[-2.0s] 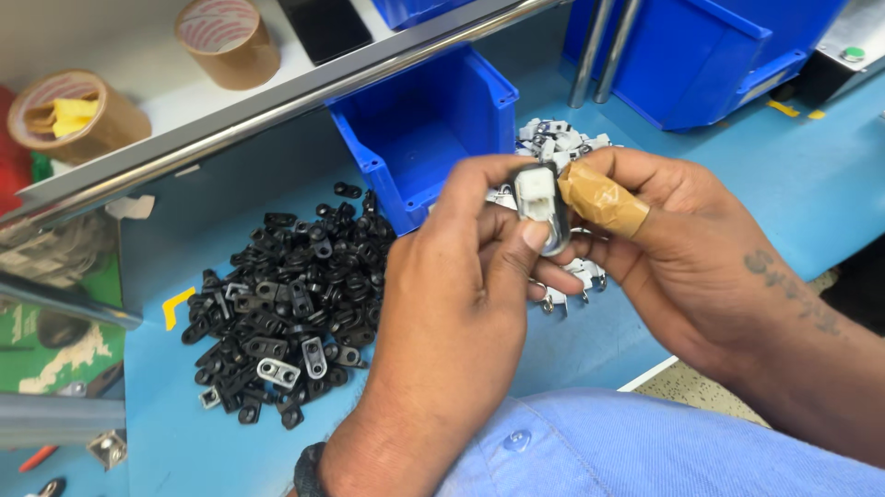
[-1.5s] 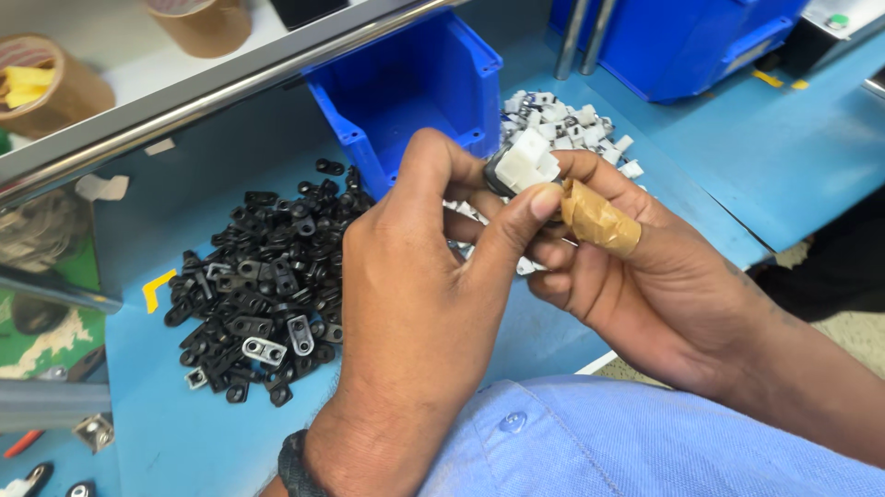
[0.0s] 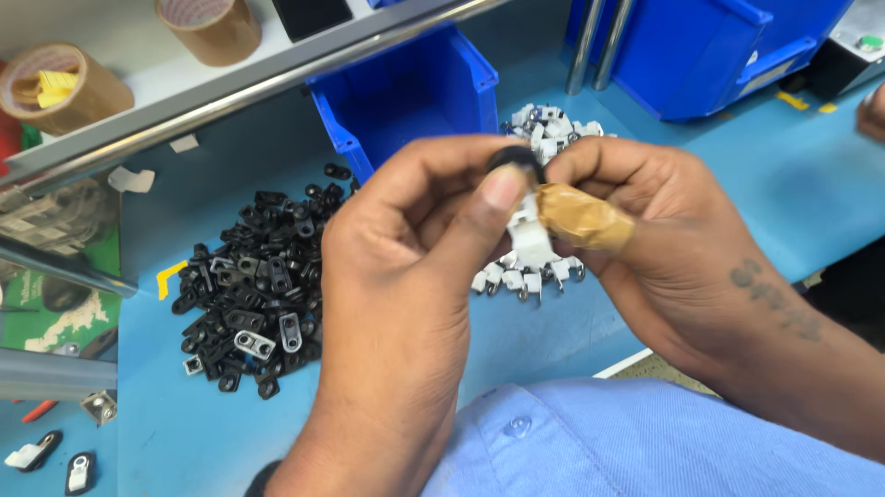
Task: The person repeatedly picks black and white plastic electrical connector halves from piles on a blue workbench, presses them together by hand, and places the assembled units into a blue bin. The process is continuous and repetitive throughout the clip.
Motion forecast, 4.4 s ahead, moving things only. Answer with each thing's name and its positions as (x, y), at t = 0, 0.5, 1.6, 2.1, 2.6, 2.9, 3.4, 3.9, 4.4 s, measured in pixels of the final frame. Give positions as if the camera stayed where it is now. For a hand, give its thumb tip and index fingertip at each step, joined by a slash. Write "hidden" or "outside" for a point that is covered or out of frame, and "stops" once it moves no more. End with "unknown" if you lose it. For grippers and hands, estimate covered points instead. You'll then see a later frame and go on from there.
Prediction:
black and white connector assembly: (524, 214) (734, 201) (780, 373) (732, 396) (379, 437) (157, 471) outside hidden hidden
left hand: (510, 182)/(513, 158) (652, 188)/(682, 191) (730, 329)/(728, 333) (688, 344)/(688, 352) (382, 423)/(391, 424) (171, 472)/(173, 471) (247, 377)/(227, 361) (334, 344)/(330, 315) (352, 326)/(348, 312)
right hand: (563, 204)/(546, 194) (678, 251)/(701, 194) (807, 435)/(793, 390) (725, 424)/(725, 400) (391, 453)/(403, 428) (339, 432)/(343, 428) (465, 299)/(441, 289) (497, 335)/(493, 328) (531, 323)/(513, 298)

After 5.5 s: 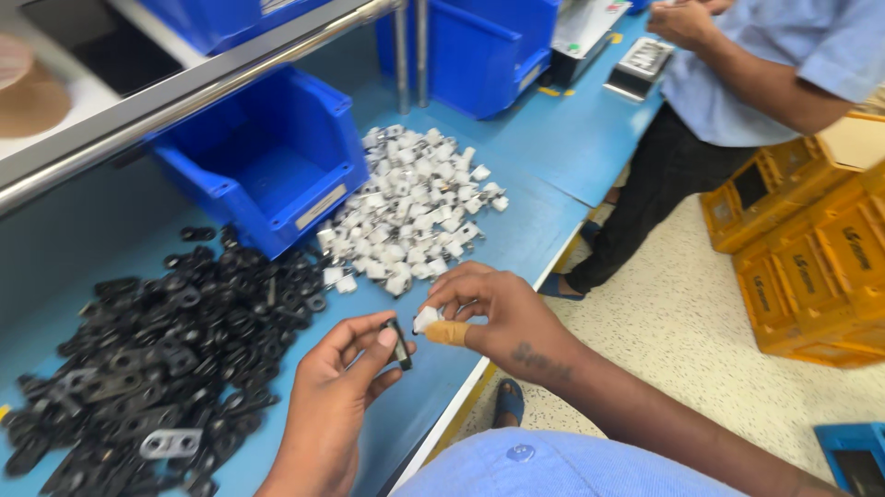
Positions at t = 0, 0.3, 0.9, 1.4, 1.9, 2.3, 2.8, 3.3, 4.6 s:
black oval connector half: (400, 344) (371, 369) (287, 355) (228, 332) (118, 373) (142, 365) outside outside outside
white plastic connector half: (427, 320) (380, 343) (295, 318) (234, 297) (158, 370) (96, 387) outside outside (54, 391)
left hand: (390, 331)/(399, 326) (344, 357)/(361, 349) (242, 316)/(231, 289) (256, 323)/(175, 310) (207, 424)/(70, 403) outside unknown
right hand: (428, 333)/(423, 312) (370, 367)/(358, 349) (289, 308)/(259, 286) (271, 281)/(244, 292) (192, 390)/(178, 387) (22, 457)/(41, 493) outside outside outside

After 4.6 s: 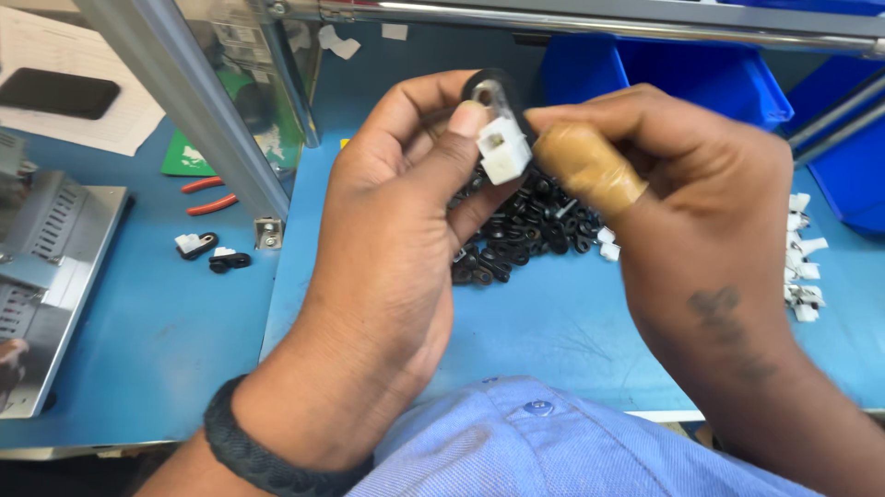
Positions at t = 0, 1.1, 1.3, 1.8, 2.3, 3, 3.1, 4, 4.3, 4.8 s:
black oval connector half: (499, 108) (253, 279) stops
white plastic connector half: (503, 148) (241, 281) stops
black oval connector half: hidden (458, 283) (457, 283) (558, 289) (633, 281) (609, 169) (572, 160) (559, 163) (567, 221) (631, 255)
white plastic connector half: hidden (670, 258) (674, 260) (650, 271) (645, 260) (614, 137) (576, 129) (556, 159) (559, 199) (617, 233)
left hand: (474, 110)/(491, 89) (442, 270)/(437, 254) (468, 291)/(458, 269) (570, 269)/(555, 277) (654, 248)/(640, 246) (658, 200)/(611, 131) (599, 175)/(563, 114) (619, 203)/(601, 168) (667, 243)/(609, 241) (862, 263)/(839, 239)
right hand: (554, 163)/(545, 133) (679, 295)/(661, 284) (682, 297)/(667, 286) (664, 292)/(647, 270) (690, 276)/(686, 248) (667, 177)/(644, 138) (646, 163)/(619, 124) (644, 193)/(610, 186) (706, 217)/(631, 215) (778, 248)/(698, 233)

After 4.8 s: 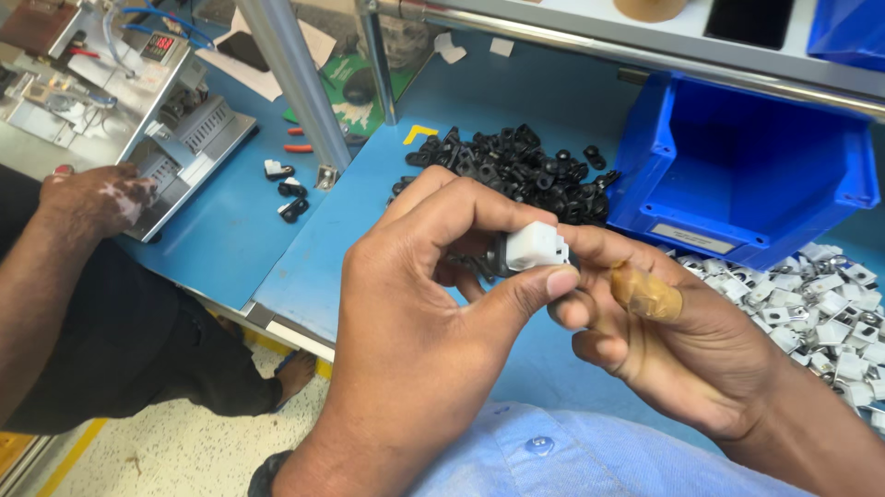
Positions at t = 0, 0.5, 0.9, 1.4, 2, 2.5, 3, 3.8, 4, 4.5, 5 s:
black oval connector half: (503, 255) (582, 289) (617, 276) (486, 188) (401, 203) (309, 194) stops
white plastic connector half: (535, 247) (601, 292) (596, 344) (492, 257) (409, 201) (319, 196) stops
black oval connector half: hidden hidden hidden hidden hidden hidden hidden (603, 291) (654, 306) (677, 266) (656, 210)
white plastic connector half: hidden hidden hidden hidden hidden hidden hidden (649, 349) (677, 312) (718, 270) (695, 213)
left hand: (564, 273)/(537, 237) (675, 318)/(635, 287) (591, 292)/(590, 272) (338, 202)/(367, 183) (292, 181)/(307, 189) (276, 226)/(283, 221) (360, 289)/(366, 285) (595, 299)/(591, 281) (648, 305)/(660, 287) (661, 291)/(691, 253) (656, 250)/(662, 179)
right hand: (598, 278)/(554, 249) (690, 273)/(640, 242) (631, 300)/(620, 264) (431, 241)/(437, 214) (326, 211)/(312, 164) (429, 370)/(441, 347) (570, 387)/(569, 363) (645, 363)/(643, 350) (671, 330)/(669, 314) (719, 293)/(713, 263) (722, 228)/(723, 206)

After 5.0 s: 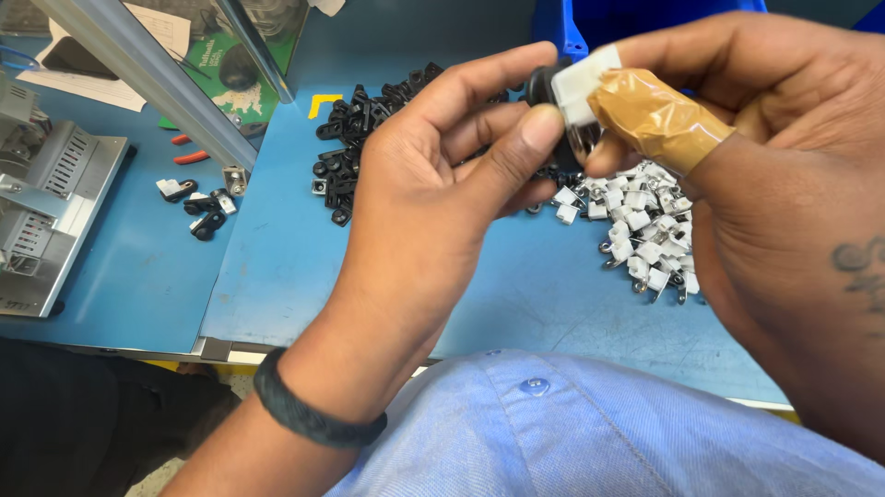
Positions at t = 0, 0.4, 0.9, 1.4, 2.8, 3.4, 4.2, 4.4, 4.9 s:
black oval connector half: (549, 94) (538, 118) (487, 119) (447, 106) (438, 123) (178, 43) (212, 193) (214, 206) (219, 238)
white plastic connector half: (586, 86) (563, 121) (506, 113) (467, 98) (446, 201) (203, 92) (197, 184) (199, 201) (205, 243)
left hand: (558, 137)/(550, 62) (537, 165)/(541, 72) (476, 141)/(478, 90) (433, 112)/(408, 83) (278, 152)/(324, 134) outside (149, 183)/(157, 180) (230, 192)/(238, 186) (342, 215)/(329, 201)
right hand: (614, 92)/(610, 69) (579, 127)/(566, 125) (503, 134)/(487, 135) (478, 133)/(454, 111) (362, 151)/(371, 152) (18, 92)/(45, 57) (313, 268)/(343, 243) (350, 304)/(375, 277) (517, 301)/(526, 285)

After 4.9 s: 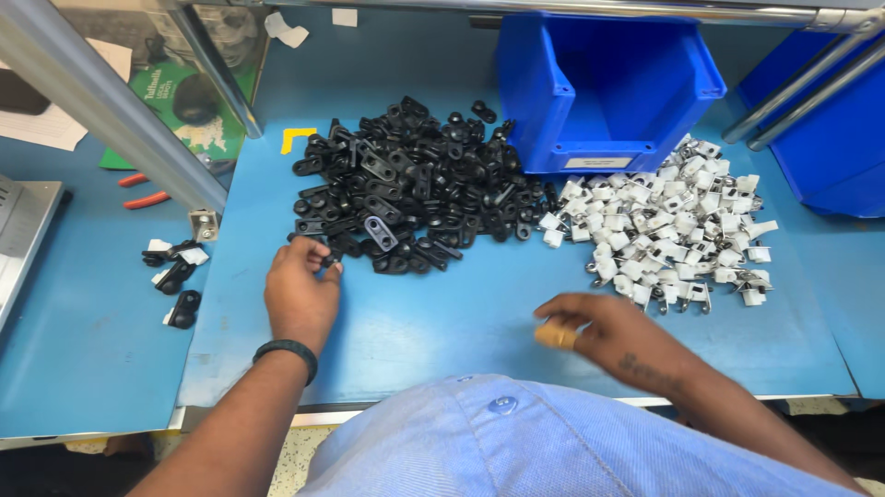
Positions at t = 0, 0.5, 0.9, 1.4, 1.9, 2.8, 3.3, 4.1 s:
black oval connector half: (329, 258) (396, 315) (407, 315) (466, 272) (338, 302) (279, 318) (197, 287) outside
white plastic connector half: hidden (570, 224) (569, 244) (467, 213) (423, 323) (365, 317) (149, 276) outside
left hand: (339, 266)/(325, 254) (408, 323)/(403, 308) (421, 330)/(405, 308) (452, 254)/(455, 246) (328, 281)/(341, 282) (271, 304)/(290, 300) (183, 257)/(223, 258) outside/(31, 20)
right hand: (540, 336)/(540, 316) (564, 235)/(574, 215) (566, 259)/(563, 239) (489, 222)/(473, 196) (434, 242)/(431, 234) (372, 334)/(368, 321) (212, 285)/(203, 257) (13, 68)/(25, 43)

